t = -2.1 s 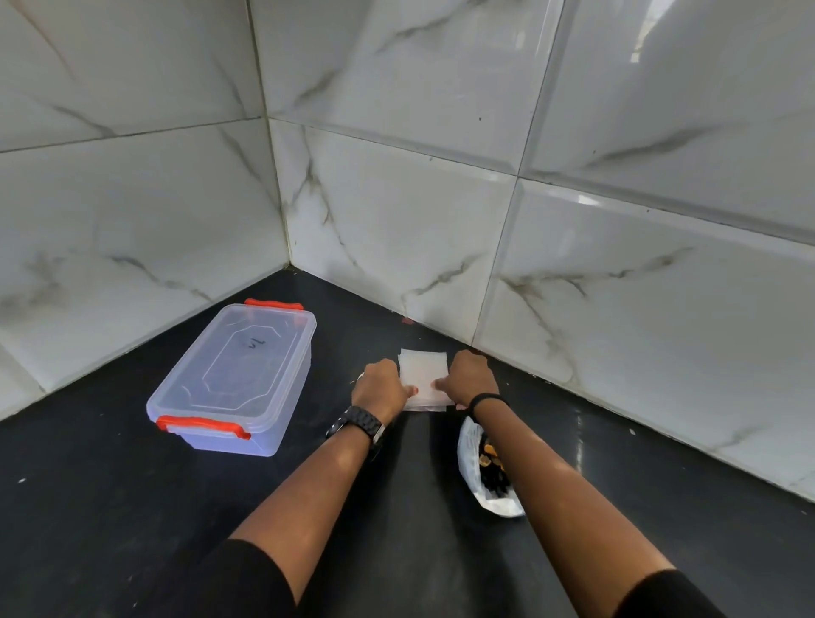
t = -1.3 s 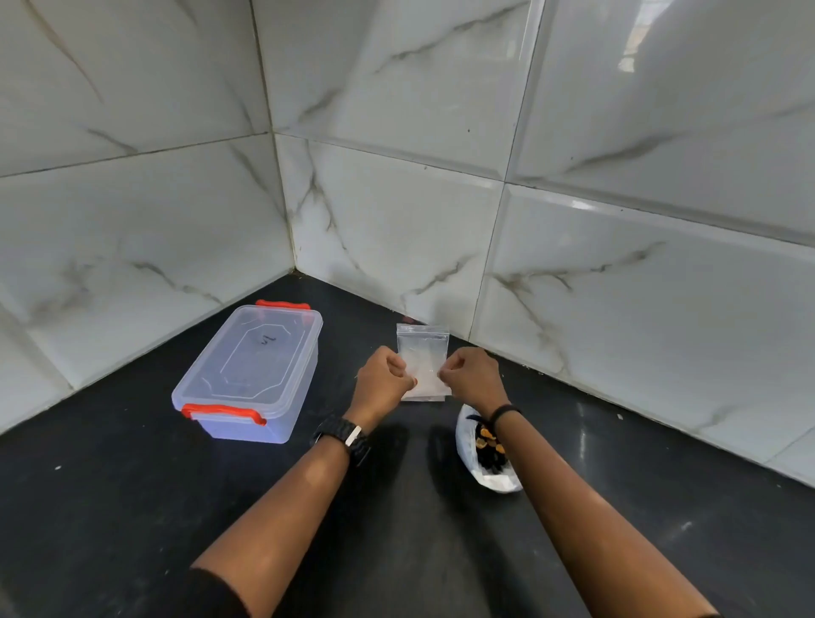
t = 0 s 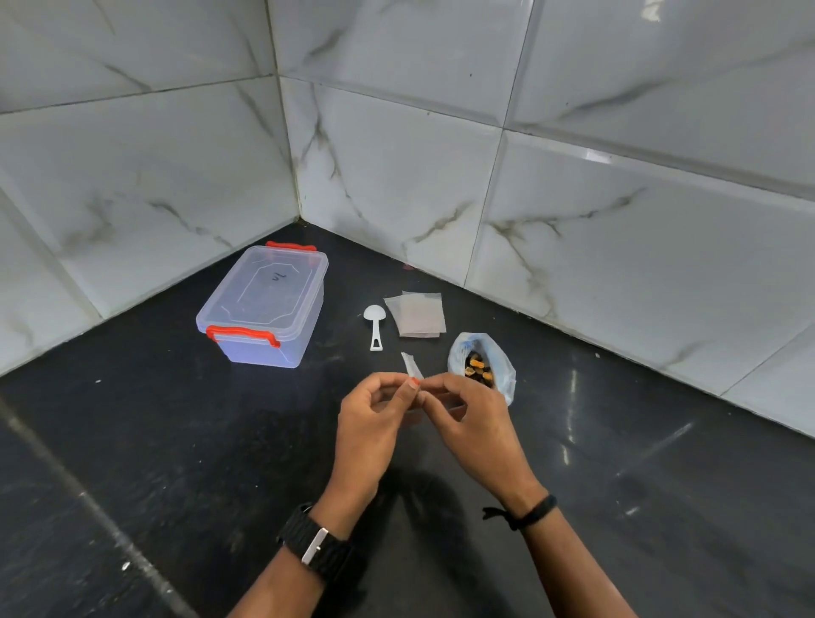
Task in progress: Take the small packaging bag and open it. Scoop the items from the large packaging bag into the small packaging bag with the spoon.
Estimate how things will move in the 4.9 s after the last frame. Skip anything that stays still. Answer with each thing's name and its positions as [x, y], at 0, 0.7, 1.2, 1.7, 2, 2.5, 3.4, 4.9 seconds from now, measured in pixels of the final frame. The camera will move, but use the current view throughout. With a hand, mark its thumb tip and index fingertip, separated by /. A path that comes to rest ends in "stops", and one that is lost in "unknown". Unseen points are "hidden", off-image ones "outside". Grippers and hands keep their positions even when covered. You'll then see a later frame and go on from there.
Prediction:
small clear zip bag: [413, 377] [430, 382] [425, 383] [413, 397] [386, 381] [345, 365] [436, 379] [444, 381]
white plastic spoon: [374, 324] [374, 324] [374, 324] [374, 324] [374, 324] [373, 320] [506, 354] [504, 373]
left hand: [415, 383]/[418, 378] [432, 397]/[440, 396] [425, 393]/[419, 387] [442, 412]/[424, 358] [419, 393]/[396, 353] [373, 373]/[348, 337] [469, 384]/[439, 366] [466, 375]/[446, 361]
right hand: [416, 393]/[411, 384] [434, 402]/[439, 398] [443, 390]/[444, 392] [406, 398]/[415, 382] [400, 372]/[396, 369] [372, 333]/[367, 327] [512, 356]/[511, 350] [506, 360]/[505, 378]

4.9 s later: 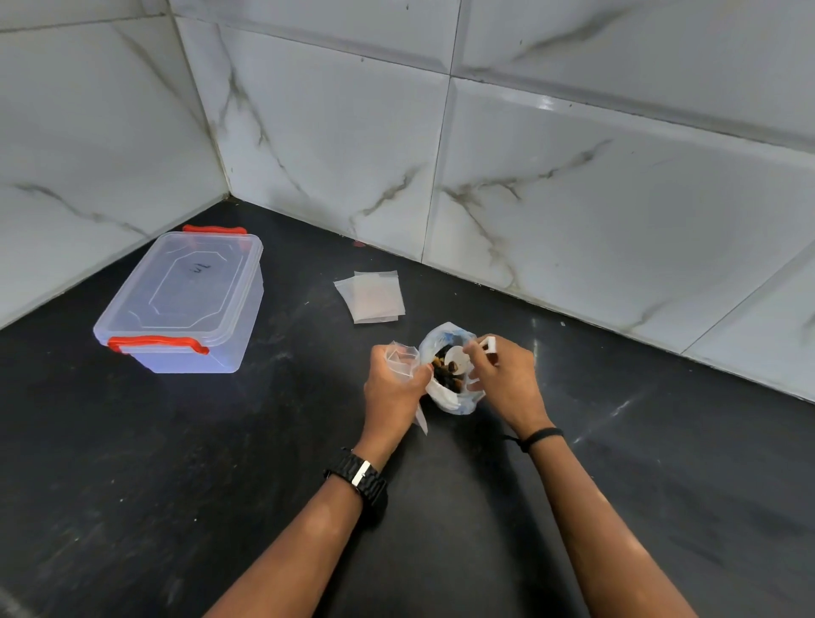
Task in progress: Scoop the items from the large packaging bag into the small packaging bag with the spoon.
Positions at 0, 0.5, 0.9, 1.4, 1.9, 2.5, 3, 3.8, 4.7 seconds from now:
small clear zip bag: [406, 371] [407, 372] [408, 370] [403, 368] [407, 378] [405, 383] [402, 385] [402, 373] [407, 401]
white plastic spoon: [470, 356] [474, 361] [479, 348] [427, 367] [469, 367] [464, 375] [467, 373] [426, 371] [459, 386]
left hand: [430, 362]/[407, 348] [434, 367]/[409, 350] [436, 374]/[411, 352] [436, 369]/[412, 346] [440, 379]/[407, 364] [431, 381]/[408, 365] [428, 379]/[405, 366] [431, 377]/[405, 360] [438, 400]/[409, 385]
right hand: [471, 341]/[471, 360] [484, 349]/[473, 359] [493, 339]/[480, 342] [432, 383]/[421, 353] [473, 367]/[467, 362] [466, 364]/[469, 387] [472, 357]/[468, 375] [427, 377]/[420, 361] [457, 387]/[453, 386]

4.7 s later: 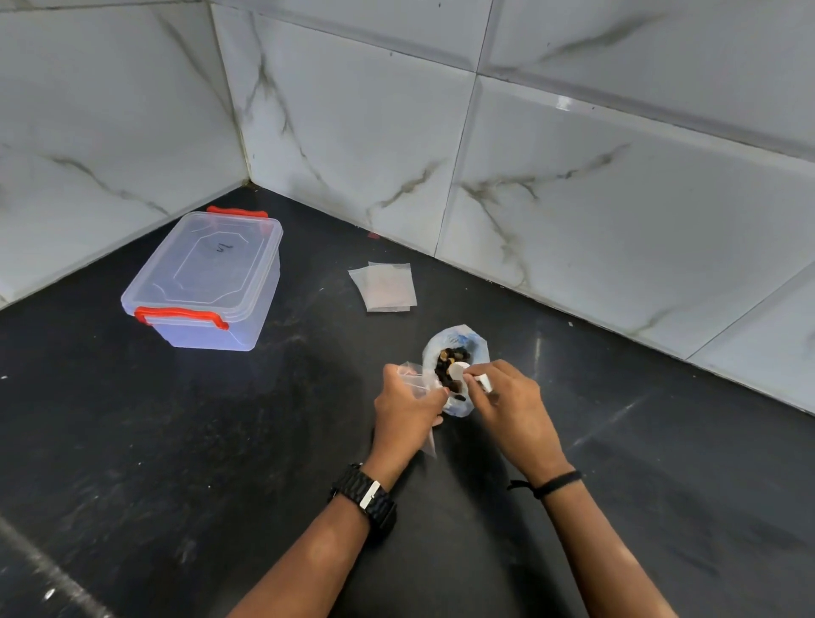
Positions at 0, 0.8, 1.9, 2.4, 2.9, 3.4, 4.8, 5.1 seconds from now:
small clear zip bag: [416, 387] [411, 387] [408, 378] [411, 378] [408, 380] [408, 380] [388, 375] [387, 371]
white plastic spoon: [469, 375] [476, 365] [486, 353] [465, 365] [466, 373] [476, 370] [466, 374] [456, 383]
left hand: [447, 388]/[419, 372] [444, 387]/[418, 369] [439, 379]/[410, 363] [438, 383]/[415, 364] [434, 381]/[414, 363] [433, 383]/[413, 364] [405, 361]/[396, 335] [399, 355]/[396, 349]
right hand: [467, 376]/[462, 375] [483, 353]/[475, 361] [494, 345]/[484, 345] [467, 379]/[455, 360] [462, 371]/[458, 377] [479, 359]/[473, 375] [463, 385]/[458, 368] [450, 396]/[451, 377]

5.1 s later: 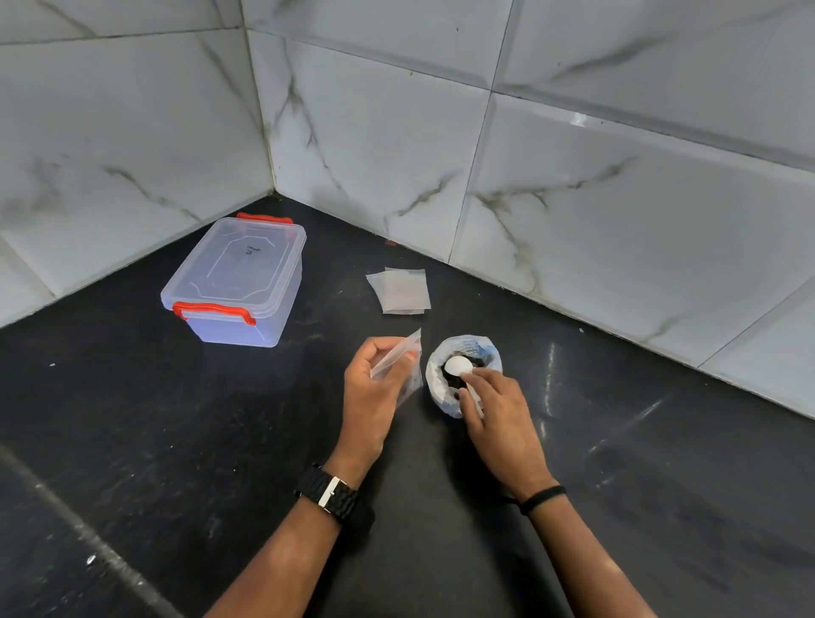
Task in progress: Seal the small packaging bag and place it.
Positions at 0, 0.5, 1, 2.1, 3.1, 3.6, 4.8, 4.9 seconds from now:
small clear zip bag: [402, 366] [418, 385] [412, 377] [398, 377] [363, 329] [347, 309] [336, 310] [336, 310]
left hand: [414, 351]/[411, 346] [415, 362]/[410, 352] [389, 350]/[396, 353] [392, 349]/[395, 351] [338, 296]/[349, 299] [323, 287]/[314, 278] [390, 281]/[373, 282] [385, 283]/[374, 283]
right hand: [462, 393]/[463, 376] [448, 359]/[447, 360] [443, 360]/[442, 359] [408, 356]/[408, 357] [380, 301]/[375, 305] [360, 280]/[353, 281] [412, 288]/[429, 283] [419, 291]/[429, 286]

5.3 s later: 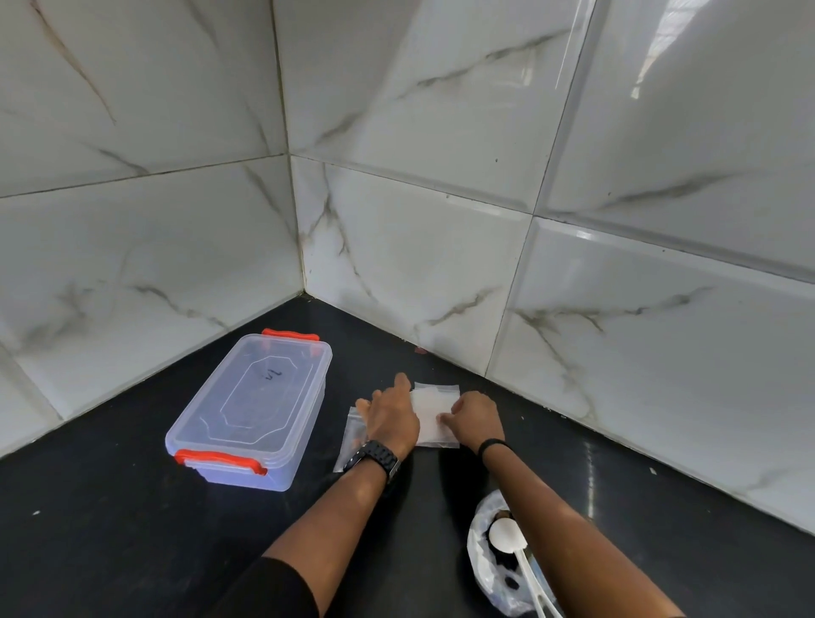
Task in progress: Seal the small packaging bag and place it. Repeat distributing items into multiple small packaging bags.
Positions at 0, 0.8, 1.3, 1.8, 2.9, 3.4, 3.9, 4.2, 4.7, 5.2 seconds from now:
small clear zip bag: [434, 414] [456, 459] outside outside outside outside outside outside [476, 596] [475, 574]
left hand: [403, 407]/[407, 389] [437, 439]/[442, 426] [448, 573]/[442, 562] outside/[473, 596] outside/[484, 599] [461, 591]/[463, 595] outside/[500, 530] outside/[505, 547] [508, 588]/[478, 542] [503, 576]/[467, 531]
right hand: [438, 414]/[453, 419] [468, 432]/[473, 414] [481, 555]/[486, 576] outside outside [517, 588]/[524, 595] [498, 614]/[497, 603] [493, 602]/[499, 601] outside/[522, 559] [529, 575]/[520, 542]

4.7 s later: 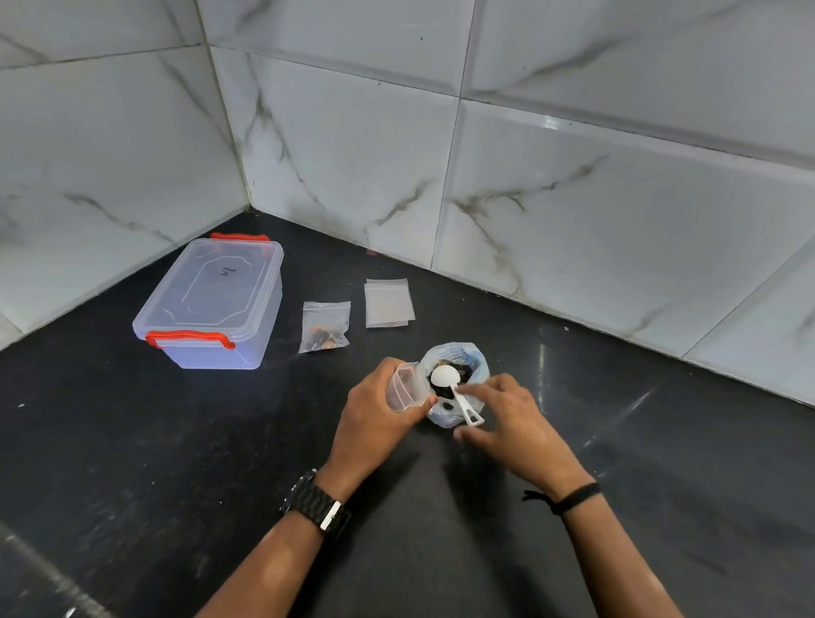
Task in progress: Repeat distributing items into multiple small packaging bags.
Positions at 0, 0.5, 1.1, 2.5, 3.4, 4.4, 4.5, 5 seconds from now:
small clear zip bag: [407, 387] [412, 388] [403, 379] [397, 379] stops
white plastic spoon: [456, 391] [459, 380] [458, 384] [460, 383] [459, 384] [421, 367] [419, 368] [457, 380]
left hand: [439, 397]/[417, 373] [440, 400]/[411, 375] [422, 396]/[409, 370] [423, 391]/[405, 373] [421, 394]/[410, 372] [426, 380]/[407, 364] [423, 379]/[404, 364] [420, 383]/[395, 367]
right hand: [457, 427]/[454, 386] [457, 392]/[452, 373] [458, 376]/[451, 382] [466, 362]/[466, 385] [477, 362]/[464, 377] [431, 393]/[414, 365] [432, 395]/[411, 364] [460, 376]/[454, 386]

